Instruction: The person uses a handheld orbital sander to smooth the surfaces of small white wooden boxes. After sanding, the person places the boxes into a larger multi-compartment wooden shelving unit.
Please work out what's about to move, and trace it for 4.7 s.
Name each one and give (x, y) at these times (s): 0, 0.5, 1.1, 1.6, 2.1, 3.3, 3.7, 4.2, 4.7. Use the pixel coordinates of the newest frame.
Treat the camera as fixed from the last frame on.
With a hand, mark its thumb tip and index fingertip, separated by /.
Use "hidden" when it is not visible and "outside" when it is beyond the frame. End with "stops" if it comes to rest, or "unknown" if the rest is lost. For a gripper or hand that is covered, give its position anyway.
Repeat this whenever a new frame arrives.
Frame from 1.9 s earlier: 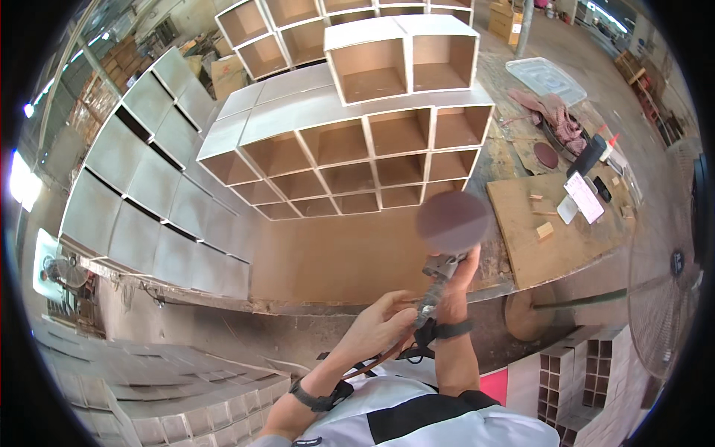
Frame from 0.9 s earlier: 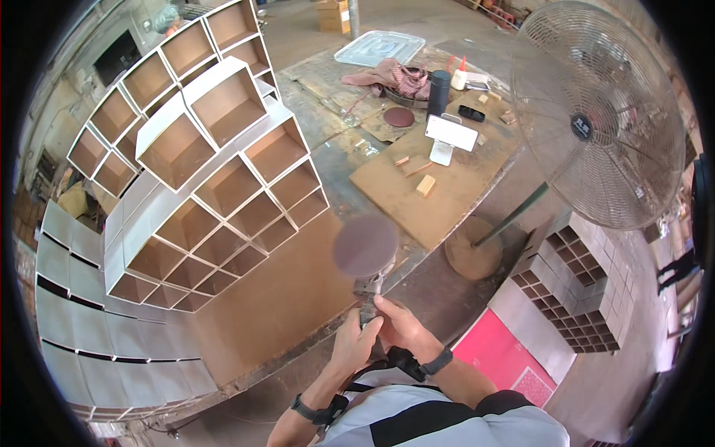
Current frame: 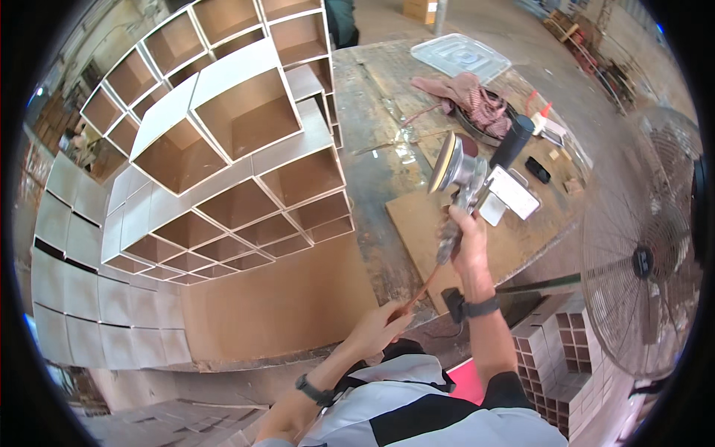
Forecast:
orbital sander with air hose: (461, 171) (423, 138) (411, 150) (410, 152) (411, 155) (408, 161) (404, 164) (398, 164) (394, 165)
left hand: (410, 318)/(408, 317) (314, 373)/(312, 368) (304, 370)/(301, 364) (305, 374)/(302, 369) (307, 375)/(305, 371) stops
right hand: (454, 208)/(453, 204) (431, 163)/(436, 164) (420, 170)/(431, 172) (418, 173)/(428, 175) (420, 175)/(429, 177) (418, 176)/(420, 181) (415, 178)/(415, 183) (404, 183)/(417, 176) (400, 185)/(415, 171)

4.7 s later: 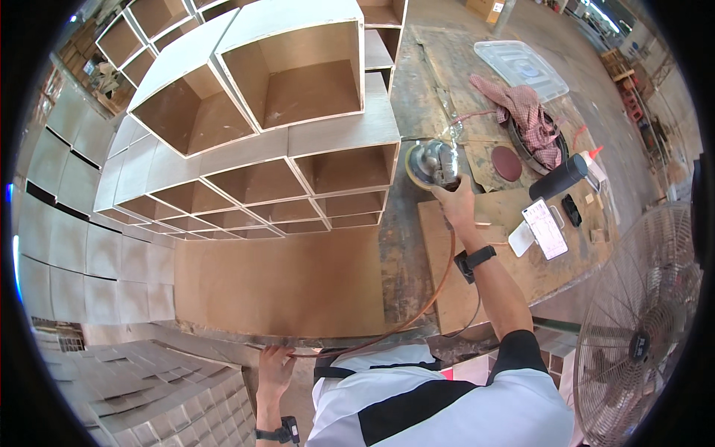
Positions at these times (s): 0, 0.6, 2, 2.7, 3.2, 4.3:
orbital sander with air hose: (433, 163) (429, 165) (404, 217) hidden hidden hidden
stack of white wooden boxes: (92, 298) (92, 298) (92, 298) (92, 298) (92, 298) (85, 270)
left hand: (294, 360)/(292, 352) (288, 357)/(287, 349) (218, 387)/(216, 380) (137, 329)/(130, 322) (118, 296)/(110, 288) (126, 289)/(128, 284)
right hand: (435, 187)/(453, 175) (431, 188)/(448, 179) (414, 235)/(421, 216) (172, 350)/(169, 323) (147, 318)/(152, 299) (148, 303)/(150, 295)

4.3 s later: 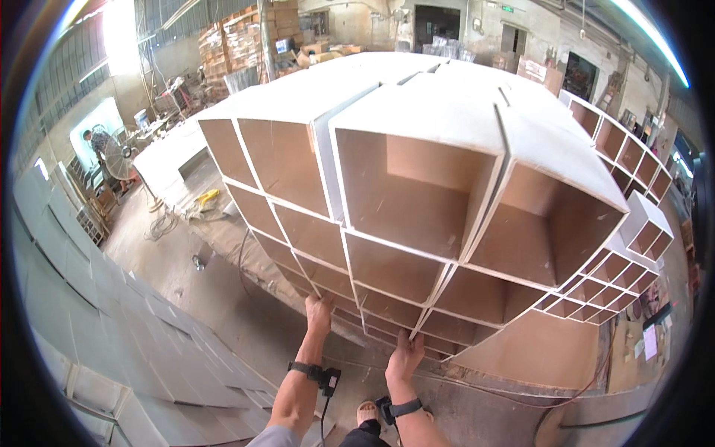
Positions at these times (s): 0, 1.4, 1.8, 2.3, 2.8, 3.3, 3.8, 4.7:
stack of white wooden boxes: (374, 240) (458, 329) hidden hidden hidden hidden hidden hidden
left hand: (332, 292)/(335, 289) (354, 356)/(351, 346) outside/(386, 429) unknown
right hand: (405, 331)/(409, 324) (450, 397)/(457, 386) outside unknown

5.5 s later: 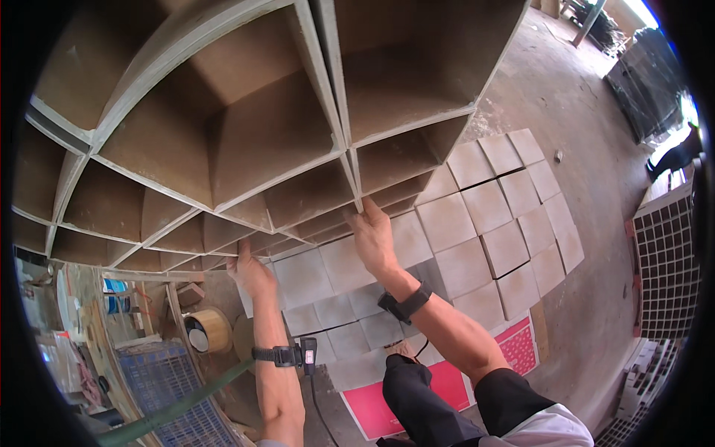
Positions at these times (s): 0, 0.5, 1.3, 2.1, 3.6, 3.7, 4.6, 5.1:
stack of white wooden boxes: (229, 173) (246, 172) (258, 168) (311, 158) (302, 156) (299, 156) (229, 148) (228, 143)
left hand: (245, 238)/(237, 231) (247, 236)/(240, 231) (250, 241)/(245, 236) (290, 256)/(277, 250) (283, 286)/(267, 273) (284, 293)/(266, 280) (57, 225)/(71, 209) (57, 229)/(71, 224)
right hand: (349, 214)/(348, 196) (352, 212)/(352, 194) (357, 210)/(356, 196) (365, 207)/(366, 191) (367, 228)/(371, 203) (368, 230)/(373, 203) outside (509, 7)/outside

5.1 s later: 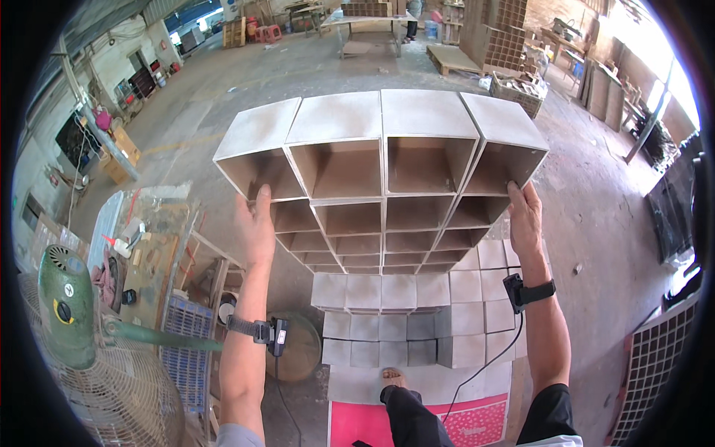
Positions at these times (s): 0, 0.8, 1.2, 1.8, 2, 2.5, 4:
left hand: (265, 187)/(259, 188) (255, 183)/(255, 178) (234, 205)/(252, 197) (266, 226)/(280, 220) (259, 230)/(274, 223) (293, 323)/(304, 329) unknown
right hand: (512, 186)/(508, 169) (513, 184)/(505, 173) (523, 210)/(501, 204) (488, 232)/(472, 227) (487, 232)/(471, 228) (469, 329)/(462, 325) unknown

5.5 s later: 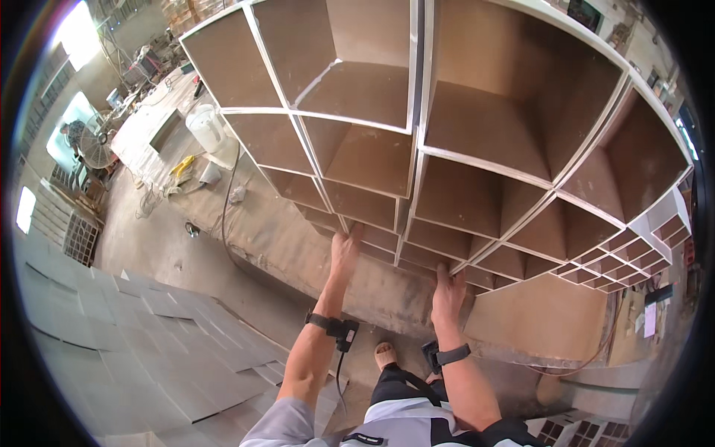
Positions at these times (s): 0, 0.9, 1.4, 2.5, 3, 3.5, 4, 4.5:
stack of white wooden boxes: (411, 168) (414, 165) (420, 182) (411, 169) (403, 176) (383, 182) (404, 214) (555, 303)
left hand: (358, 227)/(362, 224) (349, 227)/(312, 208) (333, 242)/(317, 228) (359, 226)/(361, 225) (356, 226)/(358, 222) (342, 246)/(339, 241) (339, 280)/(337, 269) (416, 328)/(409, 313)
right hand: (442, 269)/(449, 261) (442, 268)/(451, 256) (444, 271)/(457, 258) (442, 265)/(447, 261) (439, 269)/(440, 262) (432, 276)/(435, 266) (445, 299)/(450, 282) (513, 350)/(521, 332)

